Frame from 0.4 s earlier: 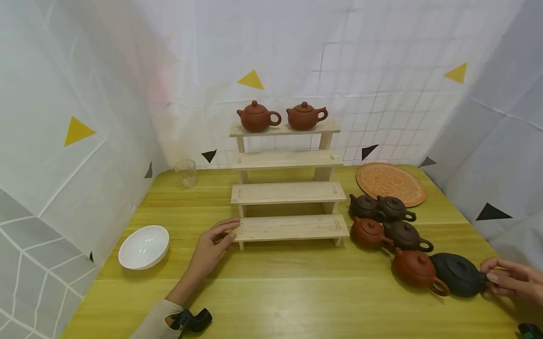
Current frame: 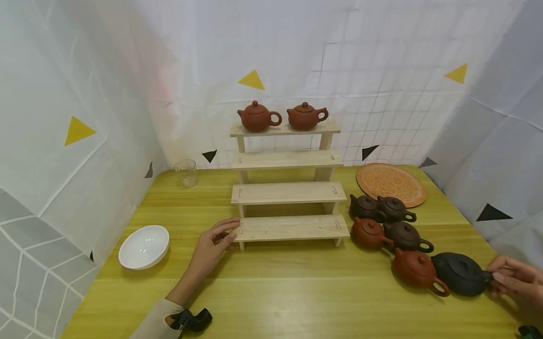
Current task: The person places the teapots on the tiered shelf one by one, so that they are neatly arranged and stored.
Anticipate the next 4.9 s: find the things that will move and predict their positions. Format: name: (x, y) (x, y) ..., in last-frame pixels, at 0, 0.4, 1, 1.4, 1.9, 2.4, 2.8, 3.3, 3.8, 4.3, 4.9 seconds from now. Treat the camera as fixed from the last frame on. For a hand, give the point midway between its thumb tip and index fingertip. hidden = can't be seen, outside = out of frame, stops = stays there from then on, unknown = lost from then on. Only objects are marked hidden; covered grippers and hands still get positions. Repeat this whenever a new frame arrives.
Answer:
black clay teapot: (462, 274) (468, 267) (461, 242) (451, 223) (434, 205) (418, 195) (407, 187) (388, 177) (368, 166) (352, 157) (336, 153)
right hand: (495, 272) (505, 264) (498, 239) (489, 223) (470, 206) (454, 194) (443, 187) (422, 175) (401, 162) (384, 152) (367, 147)

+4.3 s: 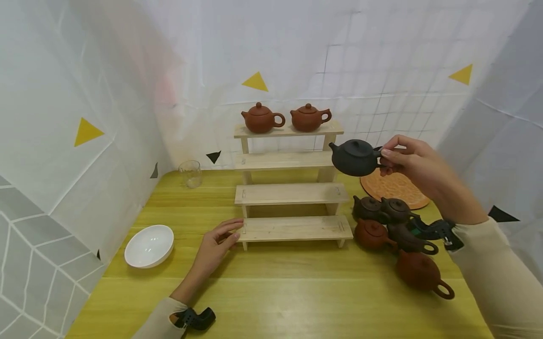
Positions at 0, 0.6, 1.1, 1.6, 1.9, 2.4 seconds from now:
black clay teapot: (355, 158) (339, 154) (322, 152) (307, 149) (298, 148) hidden
right hand: (387, 153) (370, 148) (350, 145) (335, 142) (325, 141) unknown

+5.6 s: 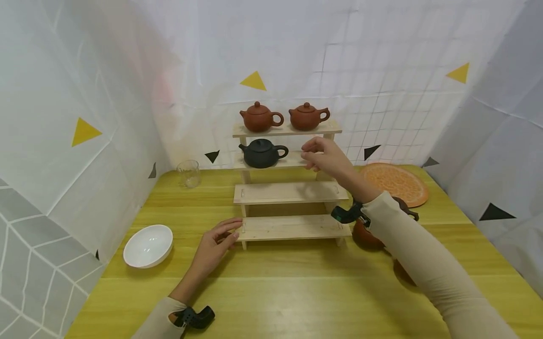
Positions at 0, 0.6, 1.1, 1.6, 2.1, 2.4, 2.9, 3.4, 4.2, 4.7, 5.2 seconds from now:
right hand: (307, 152) (326, 157) (348, 161) (367, 168) (378, 178) (386, 185) (404, 209) (429, 234) unknown

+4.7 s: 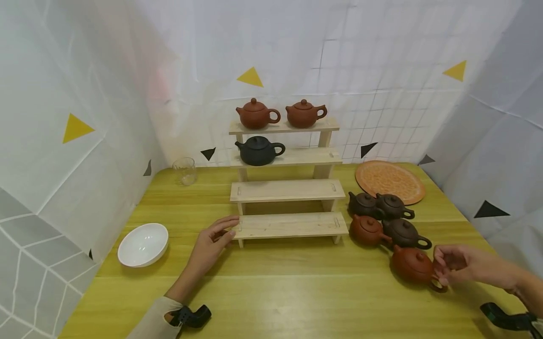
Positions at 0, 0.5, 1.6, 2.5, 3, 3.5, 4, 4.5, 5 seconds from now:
red-brown clay teapot: (412, 265) hidden (416, 266) (404, 248) (394, 239) (390, 223) (381, 200) (368, 188) (358, 178)

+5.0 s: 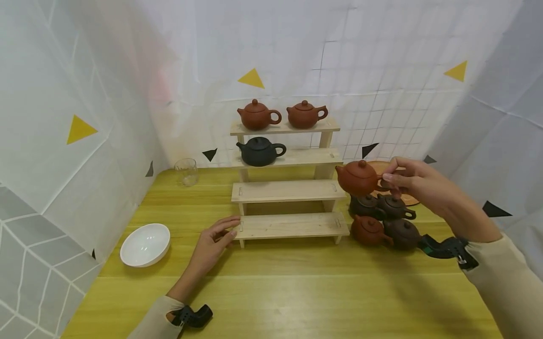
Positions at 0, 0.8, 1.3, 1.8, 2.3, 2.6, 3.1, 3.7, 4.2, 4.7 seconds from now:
red-brown clay teapot: (358, 178) (347, 162) (340, 154) (330, 146) (320, 144) (317, 145) (313, 146) (310, 148) stops
right hand: (390, 178) (377, 161) (370, 152) (359, 144) (347, 140) (343, 141) (339, 142) (336, 142) stops

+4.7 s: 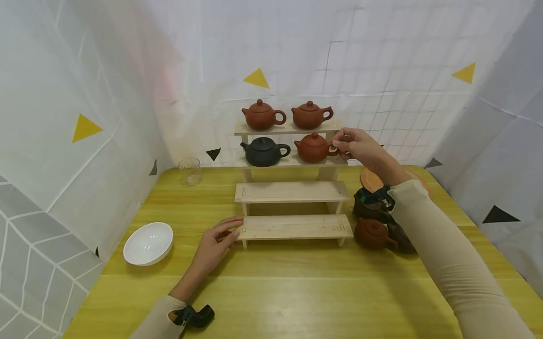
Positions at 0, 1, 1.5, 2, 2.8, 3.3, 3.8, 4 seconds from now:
right hand: (339, 143) (369, 156) (393, 170) (409, 185) (421, 206) (427, 217) (431, 226) (432, 229)

